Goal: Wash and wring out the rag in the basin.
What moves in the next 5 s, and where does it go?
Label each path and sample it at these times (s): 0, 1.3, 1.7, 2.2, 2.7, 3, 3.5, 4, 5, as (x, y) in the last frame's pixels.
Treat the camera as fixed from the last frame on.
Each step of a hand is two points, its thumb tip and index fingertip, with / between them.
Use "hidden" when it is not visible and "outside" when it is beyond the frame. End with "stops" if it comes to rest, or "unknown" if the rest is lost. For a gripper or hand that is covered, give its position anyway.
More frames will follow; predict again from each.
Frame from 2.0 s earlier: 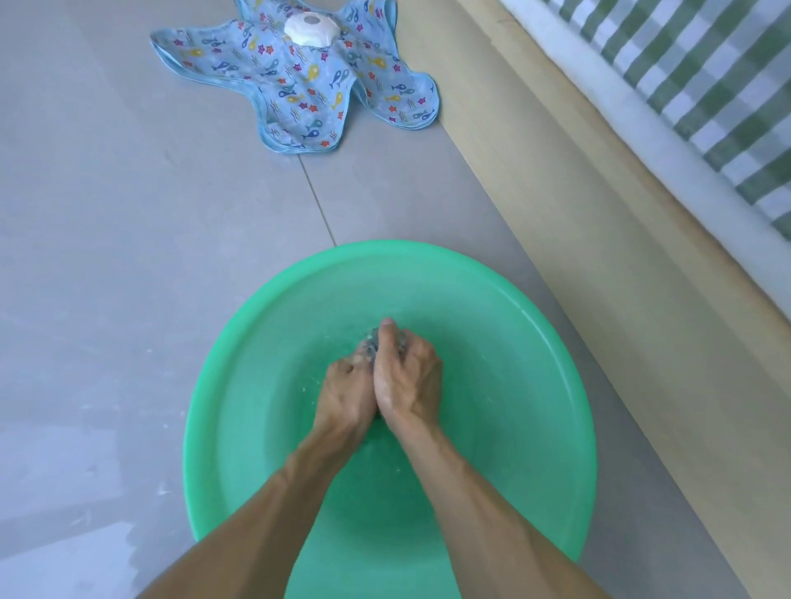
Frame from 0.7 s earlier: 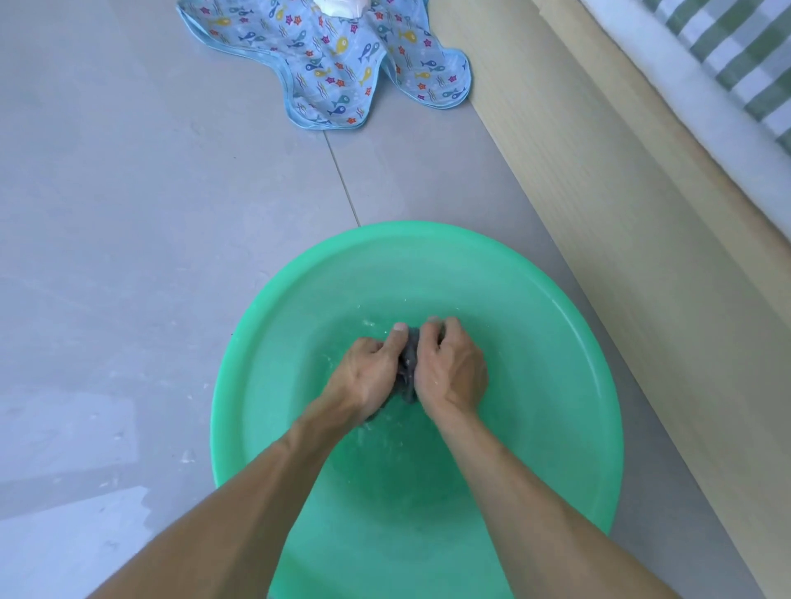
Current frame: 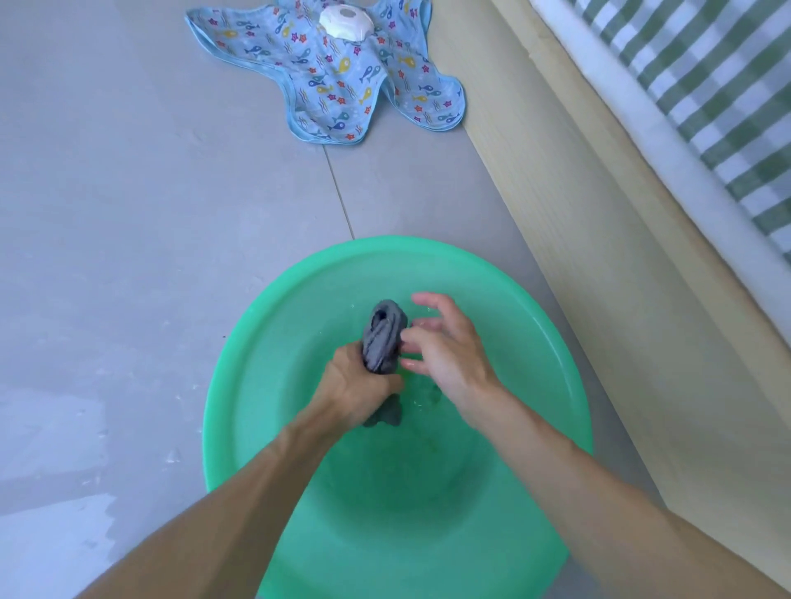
dark gray rag: (383, 352) (407, 374) (418, 397) (413, 389) (408, 381) (401, 367) (413, 350) (477, 312) hidden
left hand: (403, 381)/(388, 370) (405, 425)/(400, 412) (412, 378)/(414, 366) (413, 439)/(413, 421) (398, 366)/(396, 355) (399, 346)/(392, 337) (405, 345)/(415, 318) (434, 357)/(433, 344) unknown
right hand: (408, 334)/(408, 298) (420, 400)/(420, 378) (431, 401)/(436, 401) (441, 402)/(435, 382) (424, 370)/(416, 351) (408, 376)/(399, 362) (422, 362)/(429, 346) (463, 288)/(466, 288) unknown

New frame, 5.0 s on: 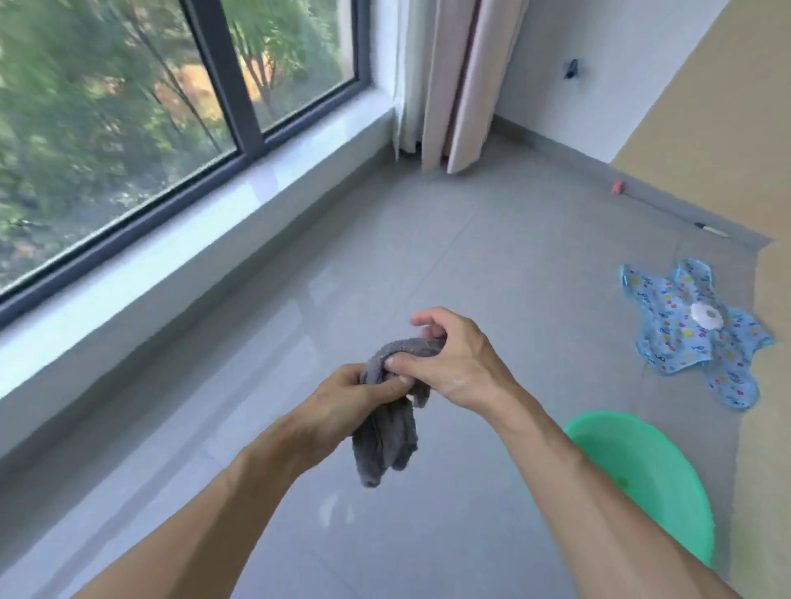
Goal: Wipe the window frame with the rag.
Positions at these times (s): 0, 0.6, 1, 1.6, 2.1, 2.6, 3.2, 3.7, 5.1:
dark gray rag: (387, 414) outside outside hidden hidden outside outside outside hidden
left hand: (419, 381)/(416, 402) outside outside unknown
right hand: (384, 361)/(405, 320) outside outside unknown

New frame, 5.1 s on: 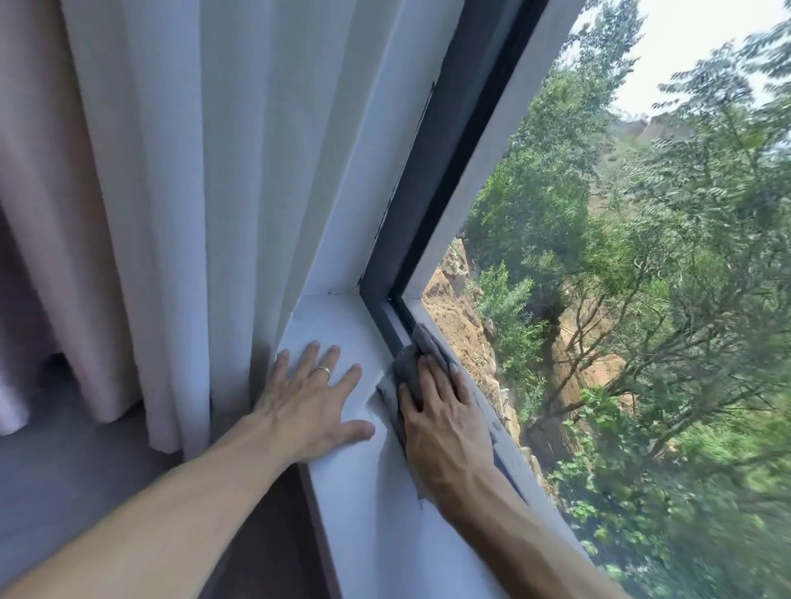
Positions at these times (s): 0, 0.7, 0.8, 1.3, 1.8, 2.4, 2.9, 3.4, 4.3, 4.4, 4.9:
dark gray rag: (414, 377) (395, 327) (400, 331) (383, 313) (370, 288) (384, 269) (400, 244) (422, 207) (455, 116) (453, 114) outside
left hand: (374, 421)/(359, 356) (348, 355)/(345, 325) (347, 358)/(343, 322) (335, 339)/(331, 297) (342, 340)/(336, 299) (349, 341)/(344, 296) (374, 308)/(375, 251) (442, 217)/(413, 170) (461, 148)/(439, 75) (461, 140)/(435, 88) (504, 6)/outside
right hand: (398, 409)/(400, 356) (376, 343)/(379, 303) (385, 362)/(384, 315) (379, 351)/(375, 325) (374, 292)/(354, 252) (392, 310)/(366, 262) (395, 271)/(366, 226) (486, 276)/(487, 222) (524, 198)/(518, 135) (519, 207)/(518, 144) (545, 118)/(562, 32)

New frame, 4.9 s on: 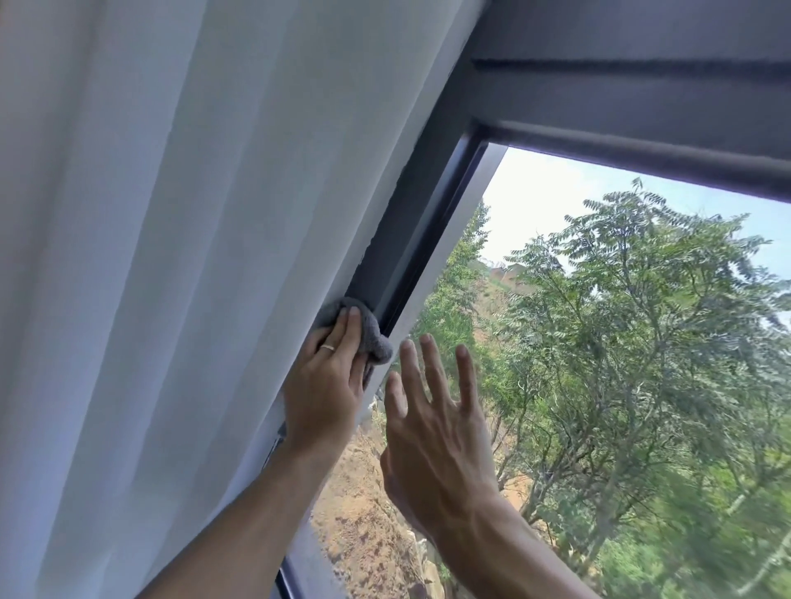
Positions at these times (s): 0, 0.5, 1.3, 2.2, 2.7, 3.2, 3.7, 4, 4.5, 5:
dark gray rag: (360, 333) (376, 291) (395, 254) (417, 213) (443, 166) (499, 141) (492, 155) (579, 161) (578, 163) outside
left hand: (362, 344)/(350, 310) (375, 308)/(368, 266) (400, 268)/(388, 224) (426, 230)/(412, 185) (464, 171)/(460, 126) (534, 157)/(546, 75) (531, 158)/(533, 78) (604, 181)/(629, 81) (622, 174)/(633, 81) outside
right hand: (396, 433)/(402, 368) (417, 377)/(425, 312) (432, 312)/(439, 234) (476, 289)/(487, 209) (520, 307)/(540, 235) (533, 317)/(550, 241) (599, 332)/(626, 256) (653, 377)/(684, 273) (754, 432)/(790, 299) outside

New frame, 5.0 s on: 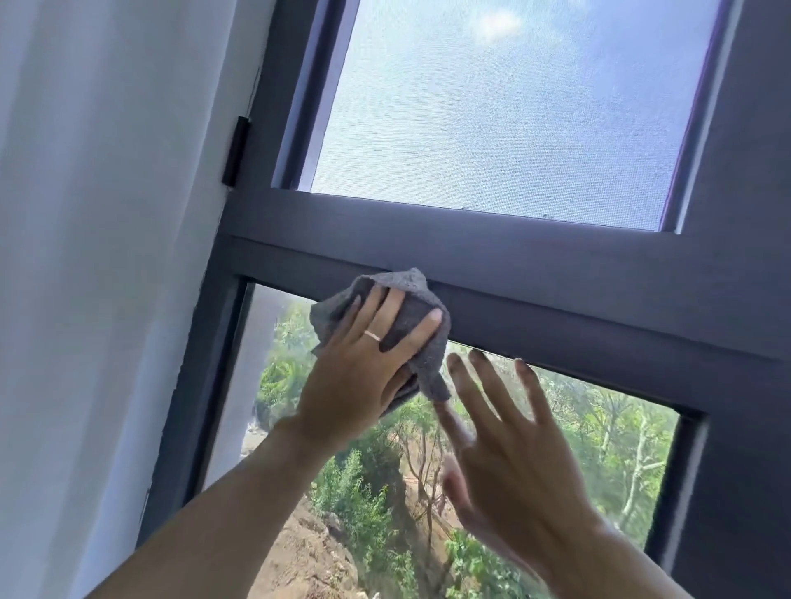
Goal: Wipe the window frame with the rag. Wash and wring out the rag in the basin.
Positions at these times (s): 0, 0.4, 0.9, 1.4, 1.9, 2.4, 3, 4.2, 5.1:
dark gray rag: (386, 331) (411, 335) (428, 338) (531, 347) (622, 377) (628, 452) (609, 549) outside hidden
left hand: (415, 352)/(423, 300) (438, 346)/(458, 293) (458, 347)/(480, 295) (585, 373)/(619, 319) (682, 414)/(706, 354) (649, 475)/(708, 430) (611, 589)/(681, 543) outside unknown
right hand: (437, 474)/(445, 399) (478, 487)/(489, 420) (551, 567)/(567, 487) (597, 550)/(602, 489) (754, 575)/(740, 485) outside outside outside unknown

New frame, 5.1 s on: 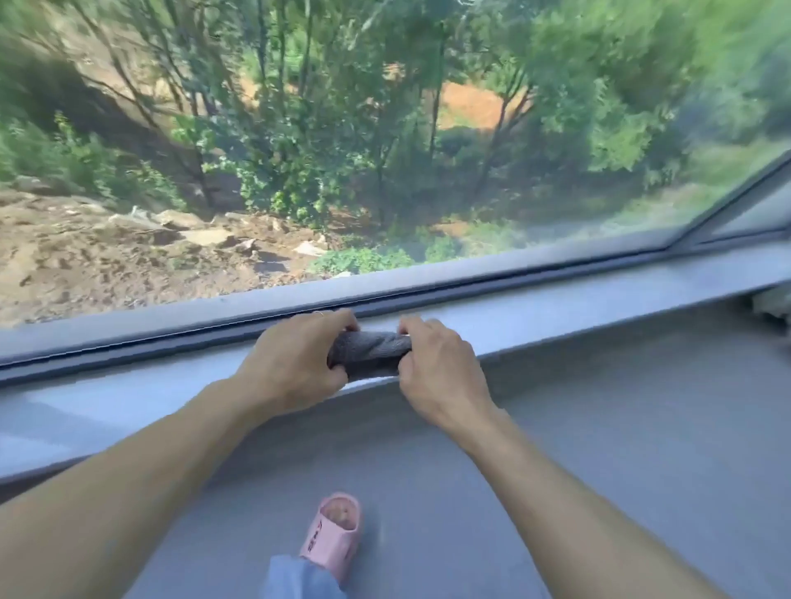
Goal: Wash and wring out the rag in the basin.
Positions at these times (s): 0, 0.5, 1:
dark gray rag: (370, 352) outside outside
left hand: (343, 360)/(357, 324) outside outside
right hand: (417, 348)/(401, 326) outside outside

